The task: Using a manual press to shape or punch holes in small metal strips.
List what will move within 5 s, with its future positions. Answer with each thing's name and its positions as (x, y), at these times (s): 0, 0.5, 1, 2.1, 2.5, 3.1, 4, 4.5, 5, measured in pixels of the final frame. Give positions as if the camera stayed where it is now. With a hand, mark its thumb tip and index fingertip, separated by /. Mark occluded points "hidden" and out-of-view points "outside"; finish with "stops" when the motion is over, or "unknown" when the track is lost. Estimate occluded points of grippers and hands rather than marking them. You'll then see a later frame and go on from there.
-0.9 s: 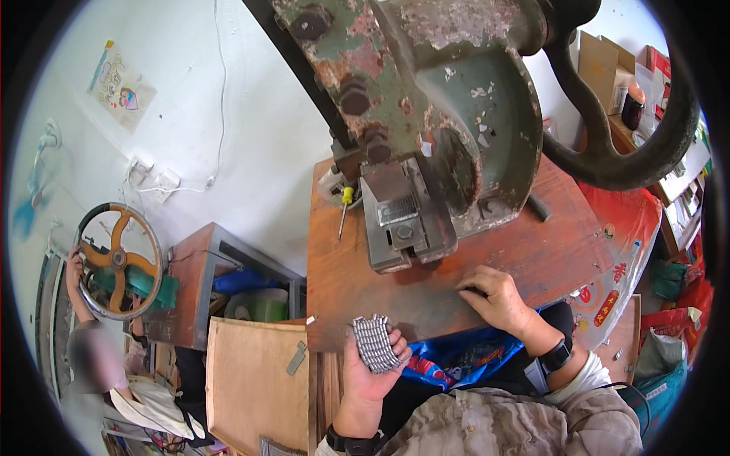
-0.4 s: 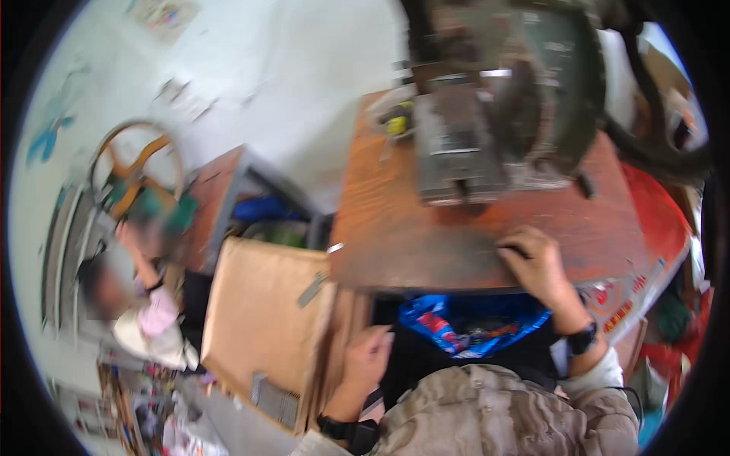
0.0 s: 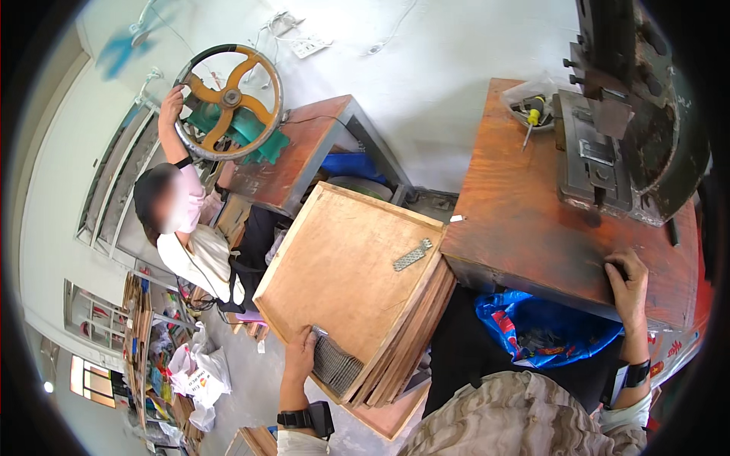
stack of small metal strips: (316, 336) (332, 355) (332, 355) hidden hidden hidden hidden hidden hidden
stack of small metal strips: hidden (319, 341) (314, 331) (560, 248) (527, 197) (588, 154) (599, 156) stops
left hand: (311, 335)/(307, 326) (320, 350)/(317, 331) (315, 342)/(305, 323) (550, 264)/(560, 231) (536, 212)/(518, 184) (584, 145)/(583, 127) (578, 149)/(580, 125) stops
right hand: (611, 268)/(612, 261) (615, 264)/(616, 259) (614, 263)/(615, 258) (563, 269)/(579, 222) (590, 270)/(597, 250) (587, 271)/(592, 252) (610, 176)/(620, 150) (594, 163)/(617, 133) (605, 166)/(619, 136)

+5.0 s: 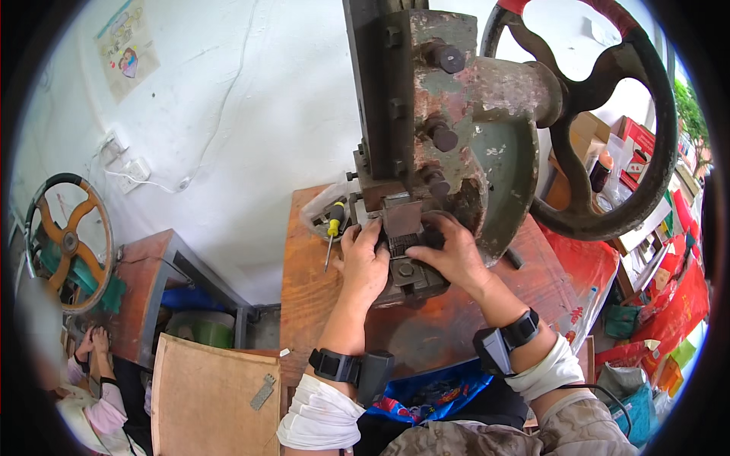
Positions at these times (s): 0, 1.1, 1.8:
large dark press handwheel: (578, 106) (598, 104) (585, 118)
right hand: (410, 254)/(420, 217) (624, 8)/(620, 12) (636, 93)/(630, 106)

